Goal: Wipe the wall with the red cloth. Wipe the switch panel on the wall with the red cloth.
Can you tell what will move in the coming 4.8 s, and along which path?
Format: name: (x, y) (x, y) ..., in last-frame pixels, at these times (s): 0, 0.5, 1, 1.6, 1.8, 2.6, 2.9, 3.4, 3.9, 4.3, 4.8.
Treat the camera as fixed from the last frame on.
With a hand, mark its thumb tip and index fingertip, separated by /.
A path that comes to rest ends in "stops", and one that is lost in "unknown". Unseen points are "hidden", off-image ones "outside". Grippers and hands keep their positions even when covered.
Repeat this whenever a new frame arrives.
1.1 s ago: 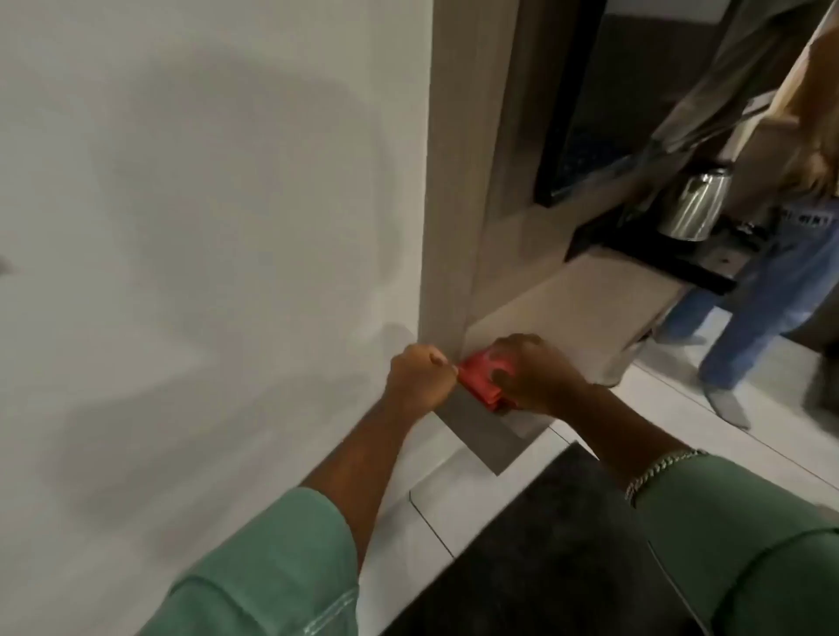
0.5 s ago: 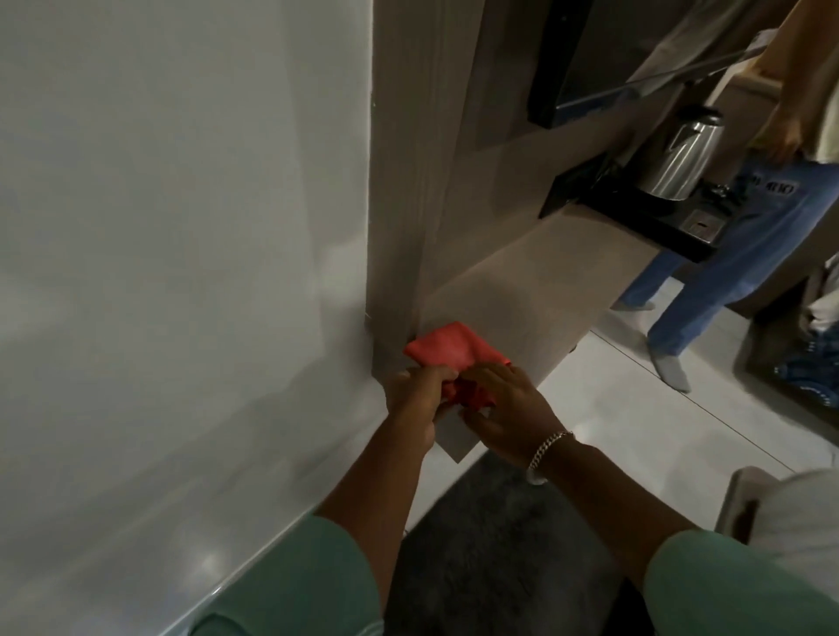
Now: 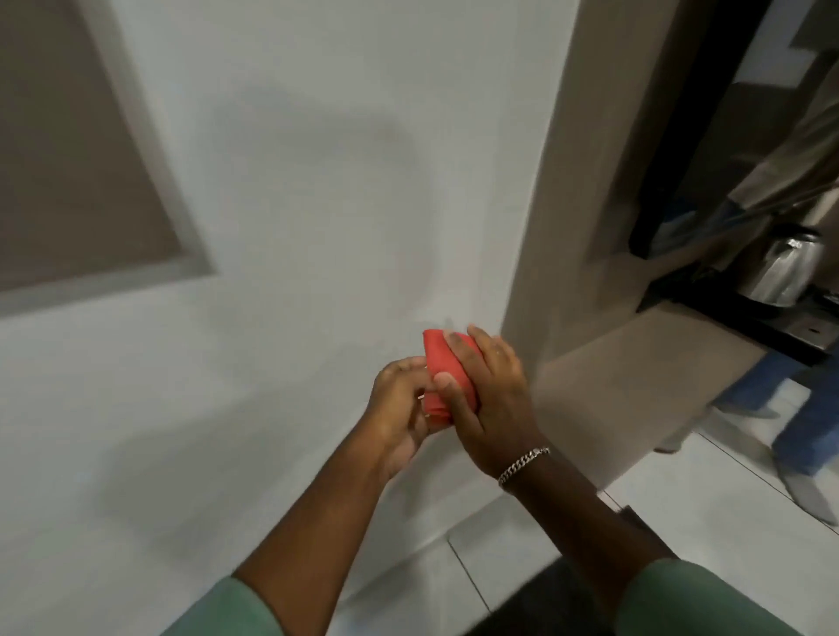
red cloth: (448, 375) outside outside outside outside outside outside outside outside outside outside
left hand: (432, 377)/(448, 363) outside unknown
right hand: (430, 373)/(438, 333) outside outside outside outside outside outside outside outside unknown

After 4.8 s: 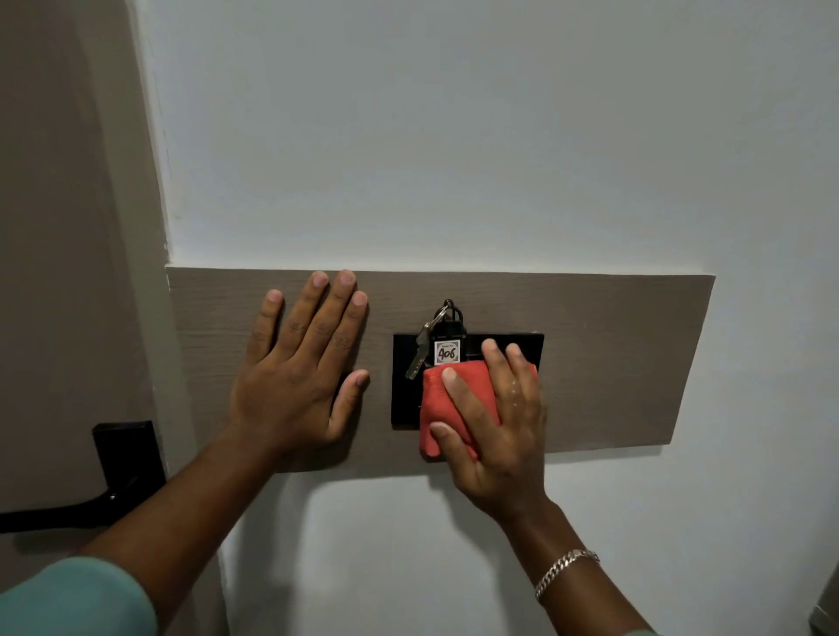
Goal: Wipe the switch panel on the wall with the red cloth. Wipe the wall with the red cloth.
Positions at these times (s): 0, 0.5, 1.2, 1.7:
red cloth: (468, 407) (516, 396) (786, 594) outside
left hand: (359, 363)/(351, 290) (383, 408)/(344, 342) (780, 557)/(767, 550) outside
right hand: (439, 411)/(455, 360) (505, 392)/(518, 348) (834, 584)/outside outside

